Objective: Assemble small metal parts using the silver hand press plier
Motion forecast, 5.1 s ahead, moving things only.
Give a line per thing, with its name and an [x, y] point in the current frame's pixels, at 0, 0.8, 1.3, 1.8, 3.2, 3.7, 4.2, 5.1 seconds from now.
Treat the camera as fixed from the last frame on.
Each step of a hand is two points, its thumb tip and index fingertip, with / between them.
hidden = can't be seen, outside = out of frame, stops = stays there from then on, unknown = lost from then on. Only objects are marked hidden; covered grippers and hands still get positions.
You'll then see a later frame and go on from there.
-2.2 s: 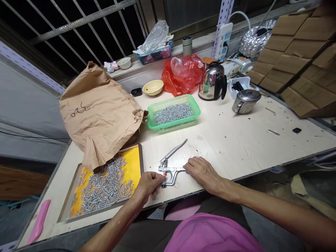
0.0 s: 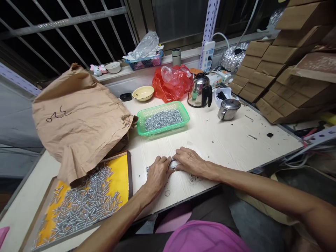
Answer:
silver hand press plier: [164, 168] [158, 182] [154, 187] [155, 183] [155, 188] [155, 188] [155, 186] [162, 179]
small metal pin: hidden hidden hidden hidden [98, 203] [94, 201] [134, 195] [153, 191]
left hand: [173, 169]/[172, 164] [185, 201]/[188, 190] [111, 202]/[114, 204] [112, 198]/[111, 204] [101, 206]/[99, 203] [93, 203]/[94, 201] [135, 195]/[135, 194] [158, 190]/[152, 194]
right hand: [176, 168]/[177, 162] [155, 187]/[156, 187] [138, 181]/[138, 185] [153, 178]/[155, 180] [100, 196]/[101, 201] [100, 190]/[102, 194] [150, 177]/[146, 174] [178, 179]/[176, 182]

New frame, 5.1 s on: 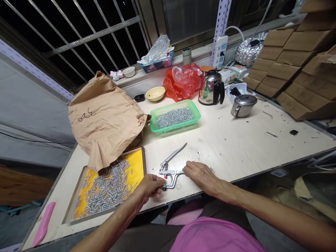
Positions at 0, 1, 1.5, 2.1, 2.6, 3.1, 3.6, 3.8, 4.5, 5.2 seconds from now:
silver hand press plier: [173, 172] [173, 170] [175, 169] [174, 165] [174, 172] [172, 179] [167, 176] [167, 176] [174, 173] [174, 172]
left hand: [170, 181]/[165, 185] [167, 179]/[163, 187] [183, 172]/[183, 156] [183, 161]/[181, 163] [197, 182]/[195, 169] [186, 205]/[190, 201] [126, 173]/[129, 176] [125, 174]/[130, 176] [168, 176]/[165, 180] [170, 180]/[165, 187]
right hand: [189, 173]/[187, 176] [187, 173]/[185, 160] [191, 177]/[184, 157] [185, 158]/[189, 161] [186, 152]/[186, 151] [169, 188]/[170, 188] [152, 145]/[150, 147] [155, 136]/[150, 134] [189, 171]/[190, 173] [190, 173]/[190, 174]

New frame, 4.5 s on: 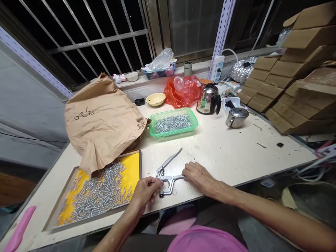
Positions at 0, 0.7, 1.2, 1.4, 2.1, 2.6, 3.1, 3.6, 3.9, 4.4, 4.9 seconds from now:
silver hand press plier: [171, 177] [171, 176] [171, 175] [171, 174] [170, 169] [172, 174] [168, 182] [166, 181] [166, 181] [172, 177] [172, 177]
left hand: [165, 179]/[161, 184] [167, 183]/[161, 192] [167, 183]/[160, 192] [163, 182]/[159, 191] [177, 173]/[176, 171] [180, 179]/[182, 167] [203, 205]/[202, 191] [128, 191]/[130, 195] [124, 190]/[128, 195] [168, 180]/[164, 186] [171, 184]/[163, 192]
right hand: [185, 176]/[186, 178] [187, 177]/[186, 179] [184, 179]/[178, 160] [183, 175]/[182, 165] [181, 170]/[183, 170] [183, 164]/[181, 163] [165, 183]/[165, 183] [153, 152]/[152, 154] [160, 162]/[156, 165] [184, 179]/[185, 179] [184, 179]/[185, 179]

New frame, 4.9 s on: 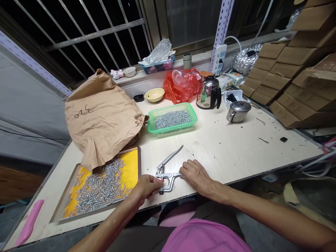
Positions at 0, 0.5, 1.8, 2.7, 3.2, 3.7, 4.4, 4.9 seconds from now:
silver hand press plier: [170, 174] [170, 175] [169, 172] [167, 175] [165, 179] [163, 182] [164, 182] [165, 178]
left hand: [168, 181]/[160, 188] [166, 184]/[161, 193] [172, 178]/[175, 161] [180, 179]/[183, 169] [191, 201]/[194, 187] [121, 176]/[123, 174] [120, 171]/[124, 171] [155, 181]/[151, 183]
right hand: [182, 176]/[183, 175] [183, 176]/[183, 176] [184, 181]/[179, 161] [181, 167]/[181, 162] [163, 178]/[164, 179] [150, 168]/[151, 172] [177, 161]/[174, 163] [174, 170]/[173, 172]

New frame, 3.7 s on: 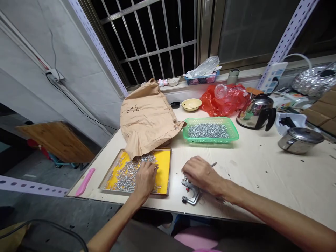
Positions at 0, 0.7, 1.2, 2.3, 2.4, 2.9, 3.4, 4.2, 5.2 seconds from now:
silver hand press plier: [195, 188] [196, 188] [198, 185] [200, 183] [199, 184] [199, 182] [200, 182] [200, 175] [197, 187]
small metal pin: hidden hidden [185, 182] [189, 191] [188, 191] [187, 190] hidden hidden hidden
left hand: [156, 167]/[157, 166] [154, 163]/[156, 164] [188, 183]/[182, 184] [196, 190]/[187, 194] [195, 189]/[186, 194] [192, 189]/[185, 195] [204, 189]/[208, 173] [212, 179]/[209, 180] [207, 223]/[217, 220]
right hand: [186, 169]/[186, 173] [213, 172]/[209, 172] [209, 180]/[206, 182] [210, 198]/[206, 167] [210, 197]/[204, 164] [210, 189]/[204, 171] [215, 197]/[209, 169] [214, 180]/[216, 181] [188, 197]/[189, 196]

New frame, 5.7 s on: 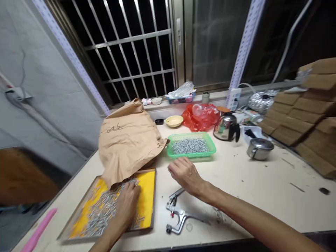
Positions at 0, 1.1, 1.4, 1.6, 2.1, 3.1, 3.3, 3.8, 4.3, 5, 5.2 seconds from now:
silver hand press plier: [182, 213] [186, 207] [187, 206] [187, 206] [186, 205] [188, 202] [188, 202] [187, 207] [183, 208] [182, 212] [182, 212]
left hand: [139, 190]/[142, 193] [180, 210]/[174, 217] [177, 213]/[172, 221] [178, 215]/[172, 225] [178, 215]/[171, 224] [200, 210]/[201, 206] [200, 207]/[199, 209] [203, 219]/[209, 209] [214, 243]/[218, 228] [134, 195]/[138, 199] [134, 192]/[137, 196]
right hand: [173, 167]/[172, 171] [201, 214]/[201, 216] [201, 214]/[201, 217] [202, 215]/[201, 216] [197, 213]/[193, 185] [204, 213]/[205, 205] [201, 208]/[205, 208] [203, 192]/[204, 191] [181, 207]/[182, 208] [182, 155]/[177, 151] [183, 184]/[181, 186]

